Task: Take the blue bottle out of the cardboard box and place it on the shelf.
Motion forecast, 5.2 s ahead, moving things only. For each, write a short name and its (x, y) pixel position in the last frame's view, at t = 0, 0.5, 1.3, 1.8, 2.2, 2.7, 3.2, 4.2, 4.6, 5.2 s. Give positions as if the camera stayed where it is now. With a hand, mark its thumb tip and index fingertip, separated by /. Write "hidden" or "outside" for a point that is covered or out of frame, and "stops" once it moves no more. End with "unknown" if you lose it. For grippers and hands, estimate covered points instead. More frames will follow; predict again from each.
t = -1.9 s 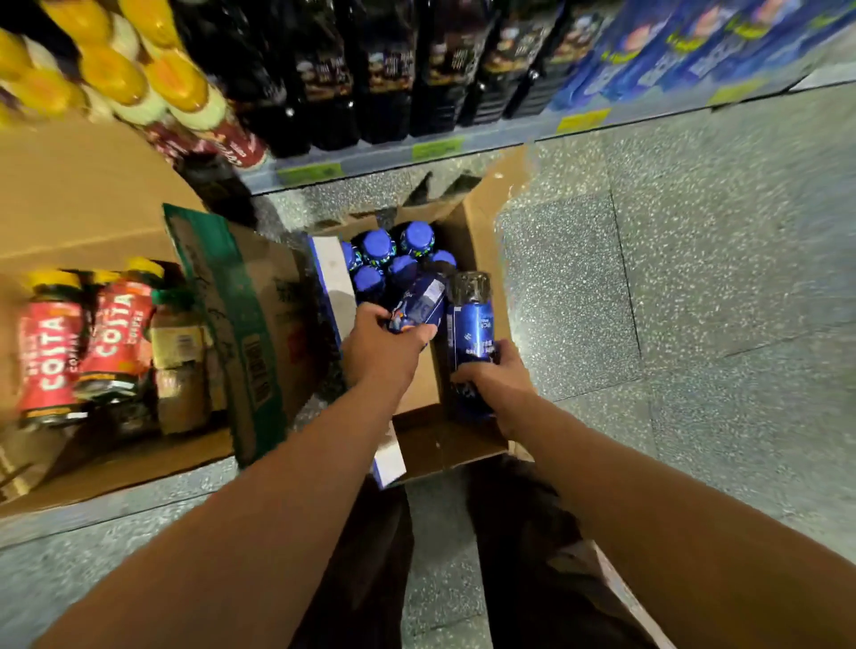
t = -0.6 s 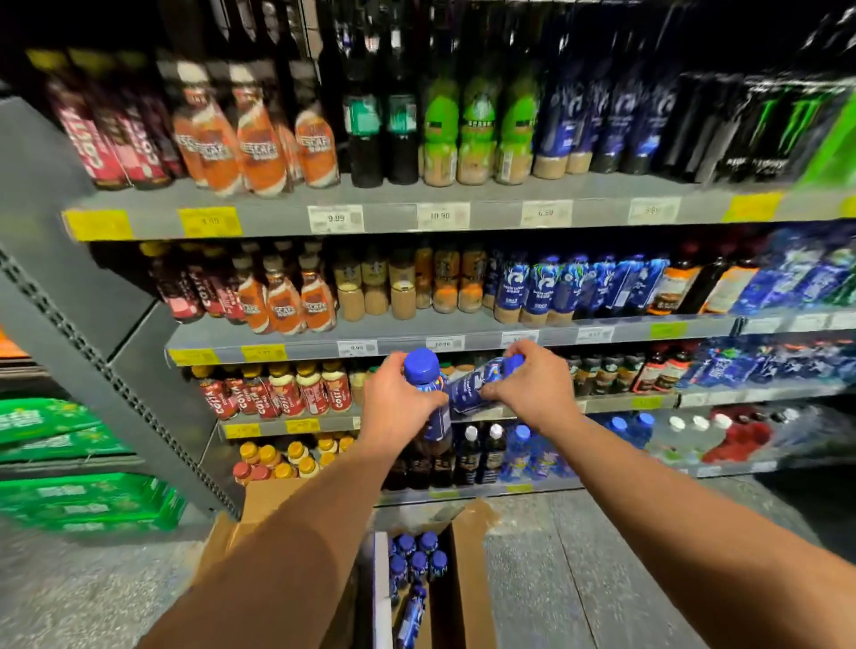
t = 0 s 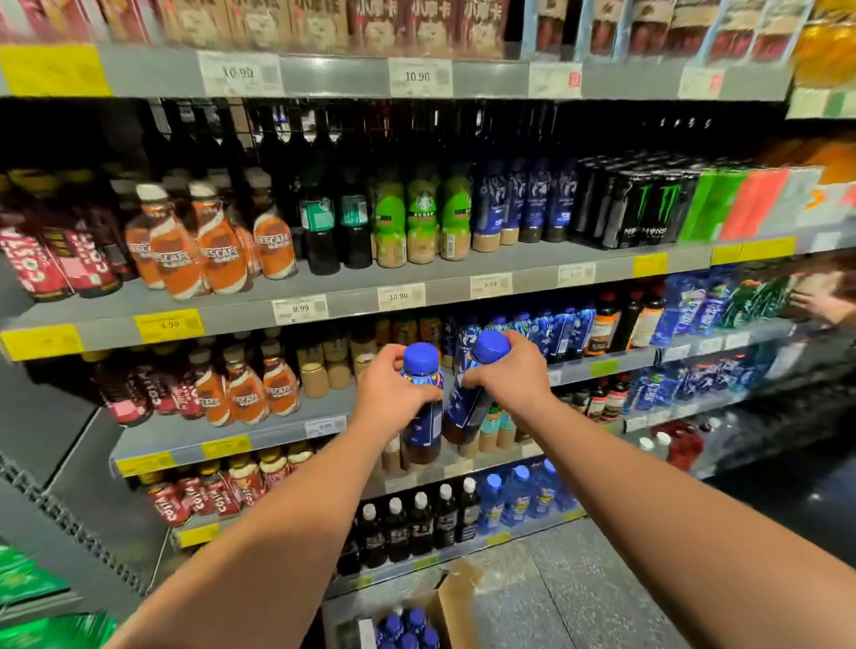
blue bottle of dark coffee: (421, 404) (541, 326) (589, 221) (566, 204) (560, 210) (546, 214) (544, 211) (553, 207) (555, 207) (560, 209)
blue bottle of dark coffee: (472, 389) (588, 320) (632, 211) (599, 198) (585, 209) (579, 211) (580, 209) (579, 206) (581, 206) (588, 207)
left hand: (442, 395)/(419, 358) (558, 311)/(525, 276) (604, 205)/(592, 184) (582, 184)/(560, 176) (571, 213)/(551, 195) (556, 243)/(533, 232) (556, 243)/(532, 235) (557, 238)/(538, 231) (562, 237)/(538, 233) (529, 264)/(510, 261)
right hand: (461, 379)/(484, 350) (570, 305)/(574, 268) (624, 198)/(634, 176) (591, 180)/(594, 165) (577, 203)/(585, 181) (577, 237)/(582, 228) (578, 234)/(584, 226) (565, 237)/(582, 228) (570, 240)/(580, 231) (582, 278)/(583, 271)

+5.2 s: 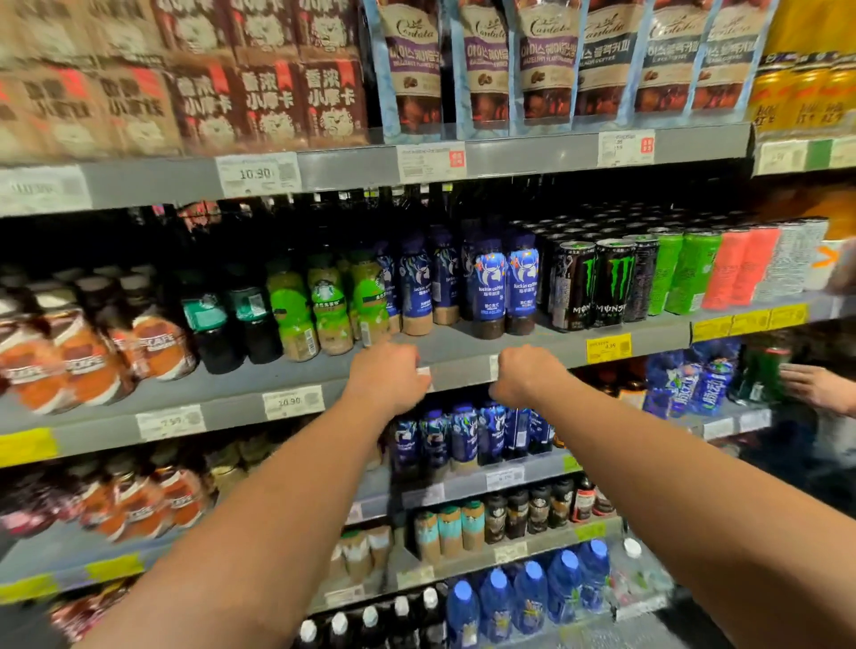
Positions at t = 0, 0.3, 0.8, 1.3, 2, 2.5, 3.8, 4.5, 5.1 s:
left hand: (427, 369)/(411, 361) (393, 462)/(378, 458) outside outside outside outside outside outside outside
right hand: (499, 381)/(508, 367) (456, 453)/(467, 444) outside/(405, 626) outside outside outside outside outside outside

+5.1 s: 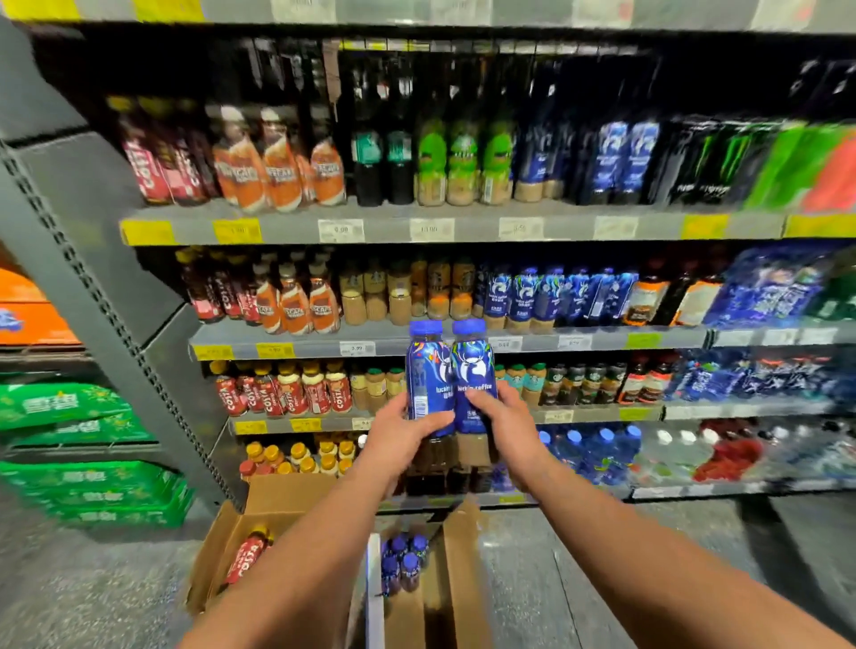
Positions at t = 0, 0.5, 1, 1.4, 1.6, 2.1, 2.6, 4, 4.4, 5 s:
blue bottle of dark coffee: (431, 391) (452, 285) (504, 215) (562, 150) (580, 131) (586, 152) (598, 154) (593, 144) (593, 144) (594, 151)
blue bottle of milky coffee: (473, 389) (500, 289) (558, 233) (616, 181) (631, 166) (624, 174) (624, 171) (545, 173) (547, 172) (558, 174)
left hand: (455, 419)/(440, 394) (467, 302)/(466, 282) (529, 223)/(503, 222) (580, 162)/(561, 157) (596, 146)/(583, 139) (592, 169)/(582, 154) (600, 174)/(590, 157) (526, 145)/(545, 163) (534, 141)/(547, 165) (549, 157)/(563, 164)
right hand: (465, 395)/(464, 385) (491, 287)/(485, 280) (549, 224)/(551, 223) (611, 173)/(613, 171) (631, 156)/(632, 151) (625, 160)/(626, 154) (625, 157)/(625, 153) (541, 171)/(547, 157) (536, 193)/(548, 181) (577, 192)/(587, 185)

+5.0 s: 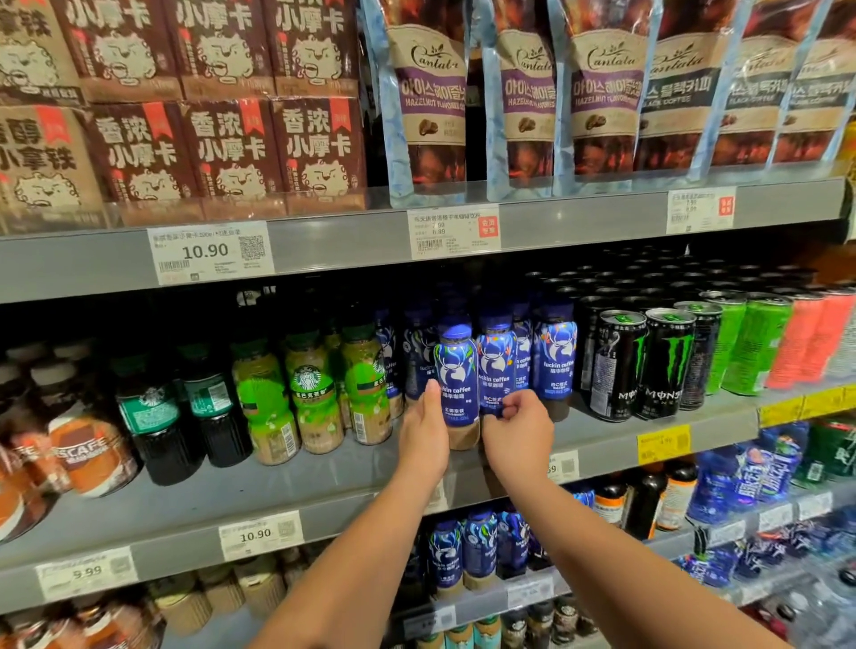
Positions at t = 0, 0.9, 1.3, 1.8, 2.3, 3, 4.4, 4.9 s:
blue bottle of milky coffee: (457, 385) (445, 375) (445, 375) (448, 367) stops
left hand: (436, 382)/(457, 389) (460, 404)/(433, 398) (458, 414)/(435, 400) (437, 427)/(432, 418) (330, 555)/(323, 535) outside outside outside
right hand: (486, 420)/(498, 410) (485, 407)/(498, 394) (487, 415)/(497, 398) (488, 415)/(490, 414) (399, 563)/(416, 537) outside outside outside

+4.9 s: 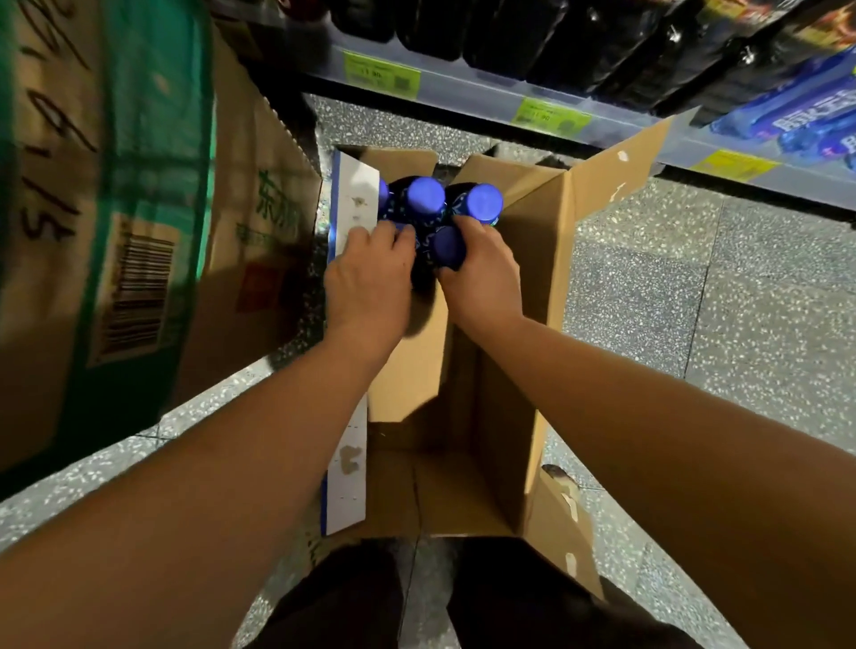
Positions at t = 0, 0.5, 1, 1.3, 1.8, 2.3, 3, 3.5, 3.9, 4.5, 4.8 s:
left hand: (392, 286)/(394, 245) (392, 267)/(385, 242) (521, 139)/(473, 21) unknown
right hand: (445, 265)/(452, 221) (449, 273)/(458, 238) (679, 134)/(727, 52) unknown

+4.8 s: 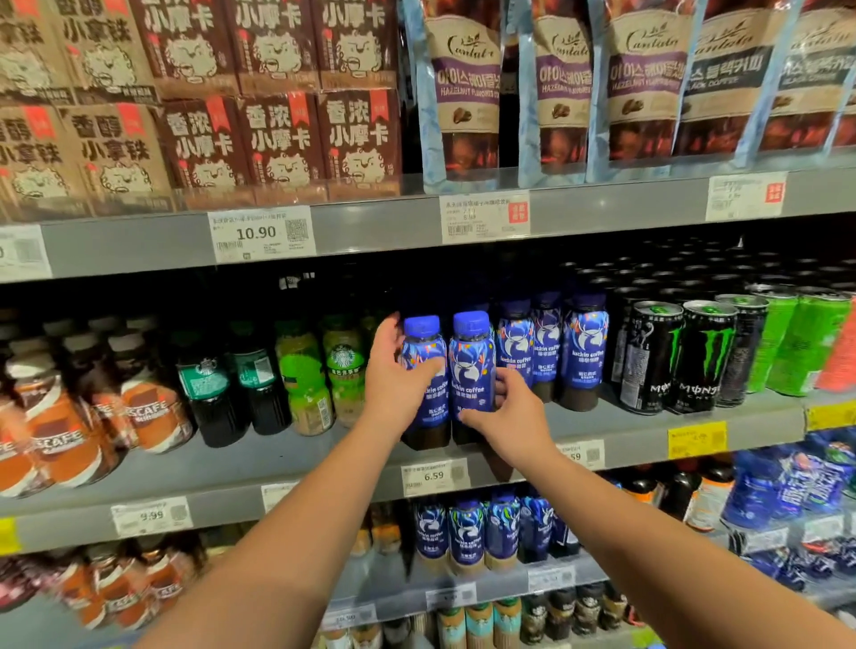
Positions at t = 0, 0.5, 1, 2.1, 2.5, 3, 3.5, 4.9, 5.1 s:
blue bottle of dark coffee: (427, 381) (434, 379) (444, 377) (452, 366) (452, 366) (452, 366) hidden hidden hidden
blue bottle of dark coffee: (472, 376) (480, 374) (491, 372) (495, 368) (495, 368) (495, 368) hidden hidden hidden
left hand: (441, 361)/(410, 316) (440, 424)/(423, 390) (454, 423)/(434, 391) (333, 633)/(339, 593) outside outside outside outside outside
right hand: (456, 415)/(480, 376) (477, 434)/(491, 393) (479, 426)/(499, 394) outside/(434, 623) outside outside outside outside outside

